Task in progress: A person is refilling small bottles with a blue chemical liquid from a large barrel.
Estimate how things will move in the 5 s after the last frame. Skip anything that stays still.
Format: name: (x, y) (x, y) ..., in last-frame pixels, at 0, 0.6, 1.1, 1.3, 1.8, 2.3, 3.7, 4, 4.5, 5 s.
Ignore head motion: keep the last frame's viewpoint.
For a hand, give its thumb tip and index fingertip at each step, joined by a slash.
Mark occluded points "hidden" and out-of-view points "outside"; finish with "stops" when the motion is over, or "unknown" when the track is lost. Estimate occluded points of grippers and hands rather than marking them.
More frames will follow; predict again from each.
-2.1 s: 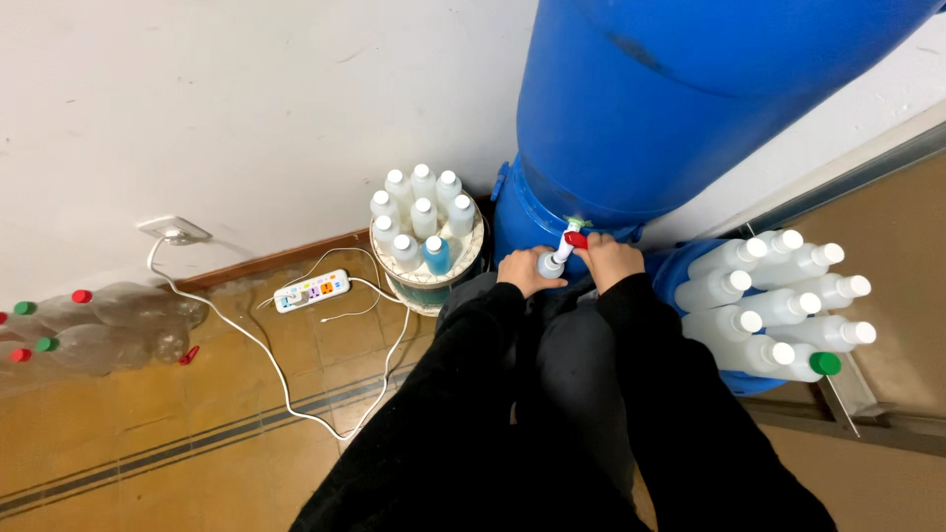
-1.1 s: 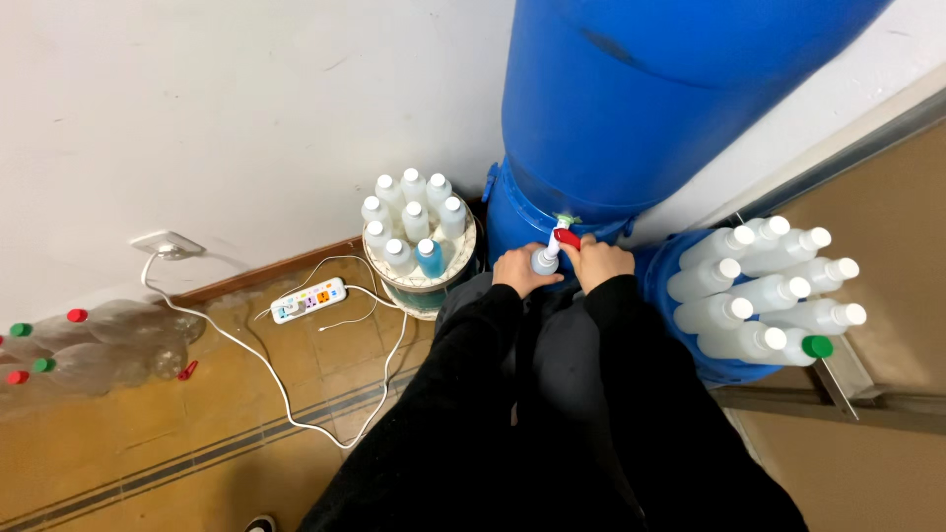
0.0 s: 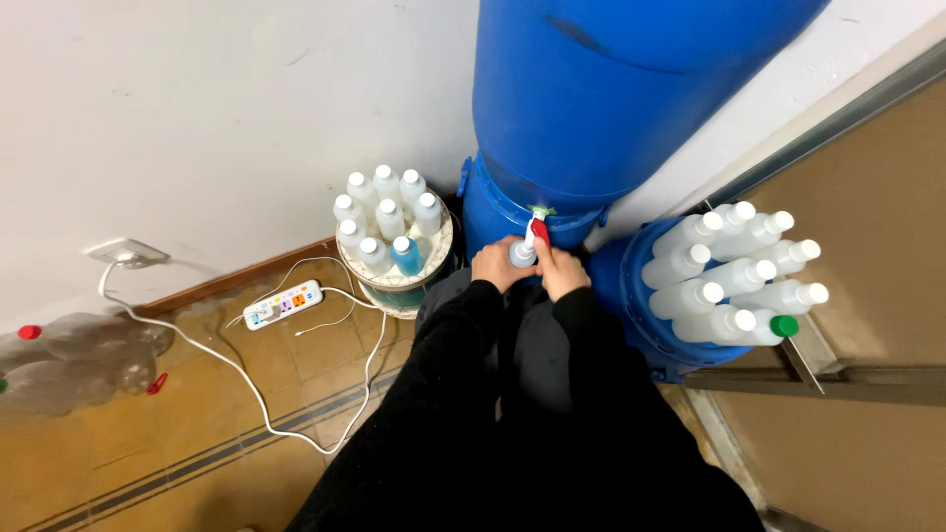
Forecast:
right hand: (533, 239)/(537, 273) (541, 293)/(544, 327) (542, 300)/(546, 337) (550, 301)/(549, 336) (550, 302)/(552, 336) (543, 306)/(549, 333) (542, 309)/(546, 332) (542, 311)/(548, 334) stops

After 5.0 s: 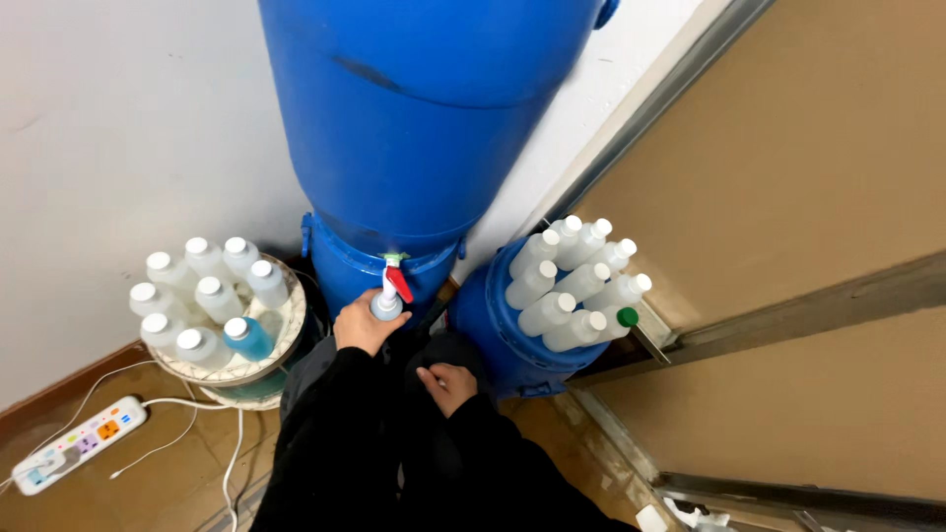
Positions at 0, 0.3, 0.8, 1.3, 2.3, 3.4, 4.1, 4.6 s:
right hand: (420, 367)/(429, 387) (413, 321)/(417, 299) (404, 312)/(401, 276) (406, 310)/(403, 273) (402, 309)/(398, 274) (407, 306)/(404, 272) (408, 306)/(404, 271) (431, 283)/(398, 261)

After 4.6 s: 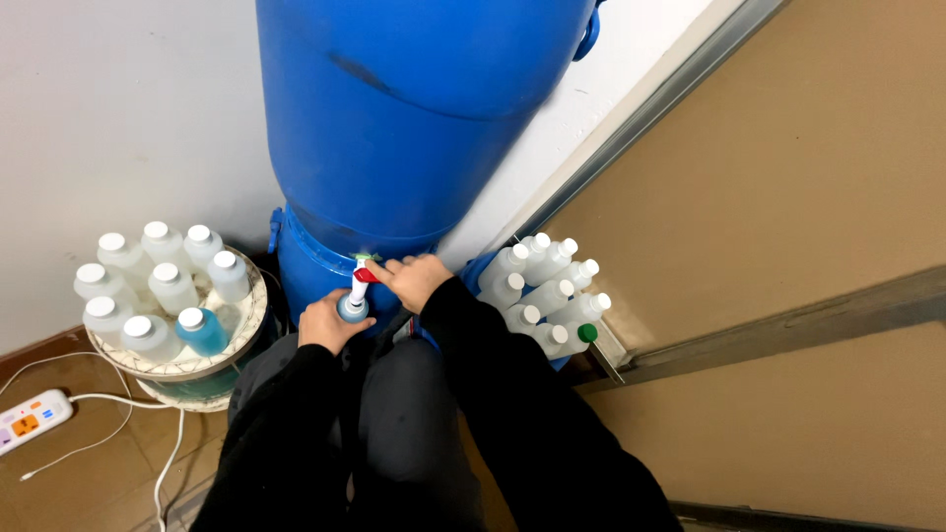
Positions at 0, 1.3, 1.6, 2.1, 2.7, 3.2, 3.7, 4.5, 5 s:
small plastic bottle: (352, 309) (309, 310) (304, 335) (292, 327) (266, 307) (256, 303) (242, 296) (236, 317) (235, 316)
white bottle cap: hidden (318, 293) (317, 306) (301, 299) (274, 290) (261, 291) (242, 281) hidden hidden
left hand: (375, 323)/(353, 294) (344, 321)/(315, 287) (335, 341)/(313, 310) (317, 345)/(314, 299) (293, 322)/(280, 282) (285, 322)/(266, 283) (260, 309)/(252, 271) (222, 329)/(248, 301) (219, 328)/(243, 296)
right hand: (400, 286)/(369, 260) (322, 300)/(309, 281) (319, 307)/(301, 304) (281, 314)/(301, 293) (278, 297)/(269, 274) (260, 303)/(259, 275) (314, 327)/(312, 298) (349, 421)/(326, 419) (338, 434)/(320, 431)

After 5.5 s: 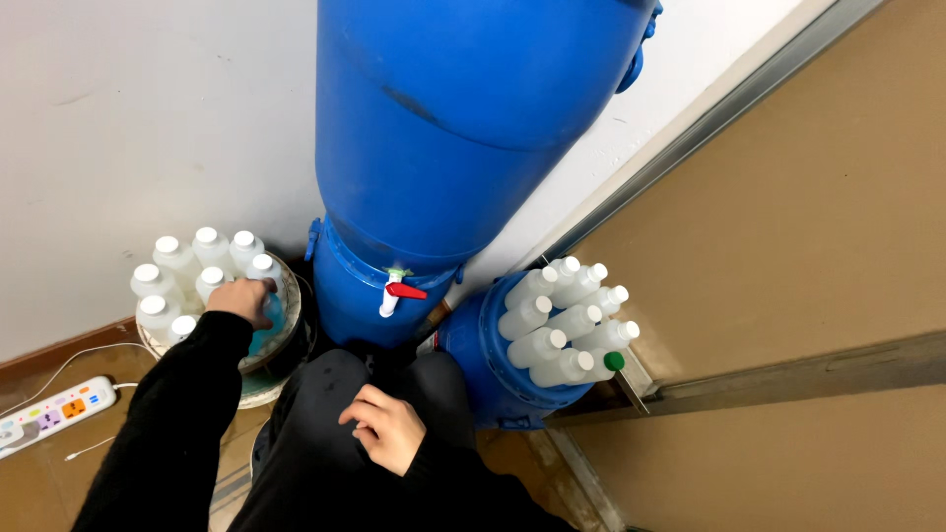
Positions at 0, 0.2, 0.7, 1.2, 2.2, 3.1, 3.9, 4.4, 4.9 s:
small plastic bottle: (265, 272) (265, 272) (265, 272) (259, 265) (378, 373) (413, 461) (424, 463) (416, 465) (409, 467)
white bottle cap: (262, 262) (262, 262) (262, 262) (303, 294) (396, 365) hidden (452, 438) stops
left hand: (266, 328)/(272, 291) (268, 327)/(267, 291) (275, 327)/(257, 294) (278, 270)/(248, 255) (412, 398)/(379, 359) (414, 475)/(439, 467) (395, 491)/(428, 469) unknown
right hand: (359, 426)/(343, 423) (357, 426)/(343, 424) (354, 427)/(342, 424) (353, 427)/(353, 427) (373, 394)/(394, 337) (430, 417)/(424, 418) (424, 451)/(427, 435) (432, 453)/(426, 434) (422, 443)/(415, 438)

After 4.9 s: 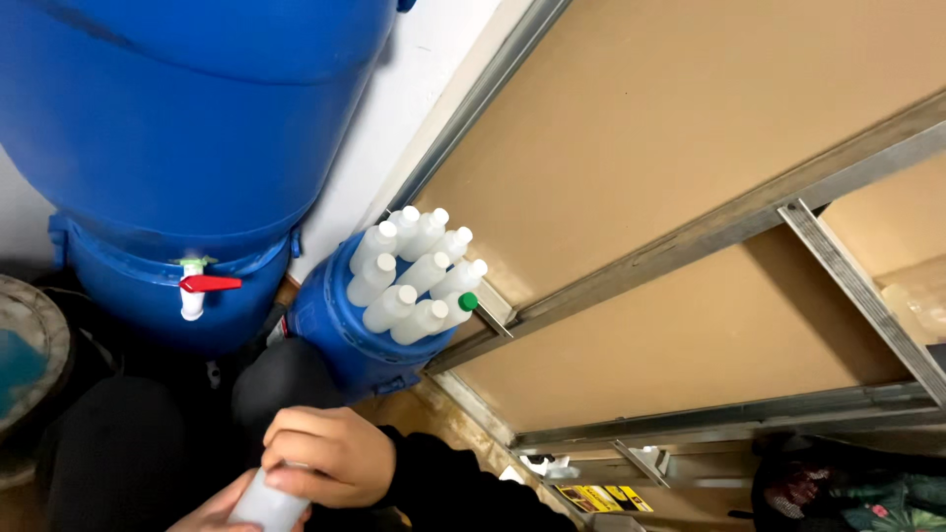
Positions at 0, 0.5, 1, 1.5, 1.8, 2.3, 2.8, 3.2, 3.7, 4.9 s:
small plastic bottle: (269, 504) (268, 519) (261, 527) outside (258, 504) (172, 364) (181, 328) stops
red tap handle: (210, 284) (210, 284) (210, 284) (210, 284) (210, 284) (210, 284) (194, 287) (193, 288) (191, 289) (197, 294)
white bottle cap: (302, 463) (297, 469) (297, 458) (296, 447) (296, 440) hidden hidden hidden hidden hidden
left hand: (270, 527)/(295, 499) outside/(307, 508) outside/(312, 518) outside (255, 506)/(306, 488) (207, 383)/(179, 352) (196, 346)/(167, 314) (201, 346)/(173, 312) (210, 345)/(182, 314) (213, 344)/(183, 310)
right hand: (274, 479)/(268, 472) (284, 481)/(263, 475) (298, 482)/(266, 481) (295, 494)/(269, 491) (281, 453)/(276, 439) (259, 304)/(249, 309) (190, 300)/(227, 283) (182, 300)/(229, 292) (175, 297)/(217, 319) (196, 298)/(233, 332)

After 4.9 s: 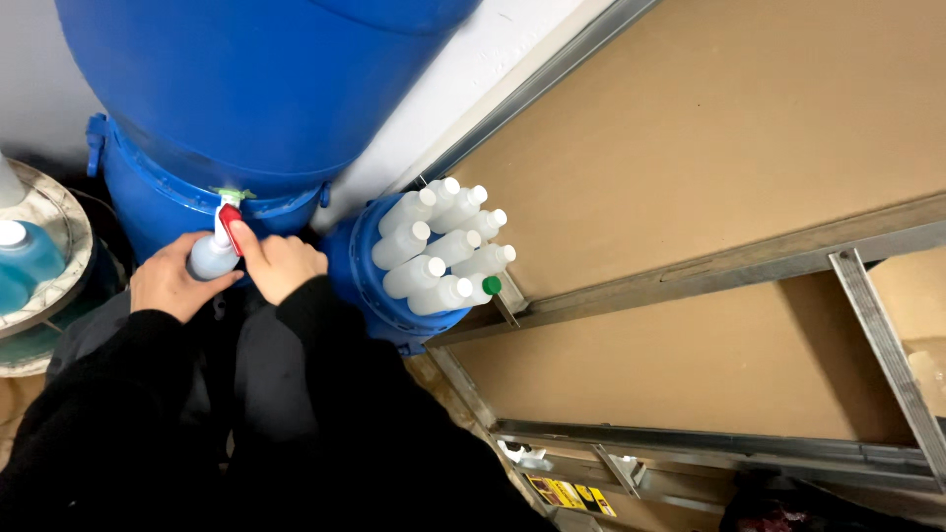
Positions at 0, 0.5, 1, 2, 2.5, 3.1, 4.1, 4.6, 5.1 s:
right hand: (238, 227)/(264, 267) (261, 315)/(271, 335) (247, 336)/(265, 340) (244, 330)/(265, 333) (247, 330)/(269, 337) (249, 330)/(270, 337) (267, 277)/(261, 266) (237, 242)/(243, 194) (241, 248)/(247, 201)

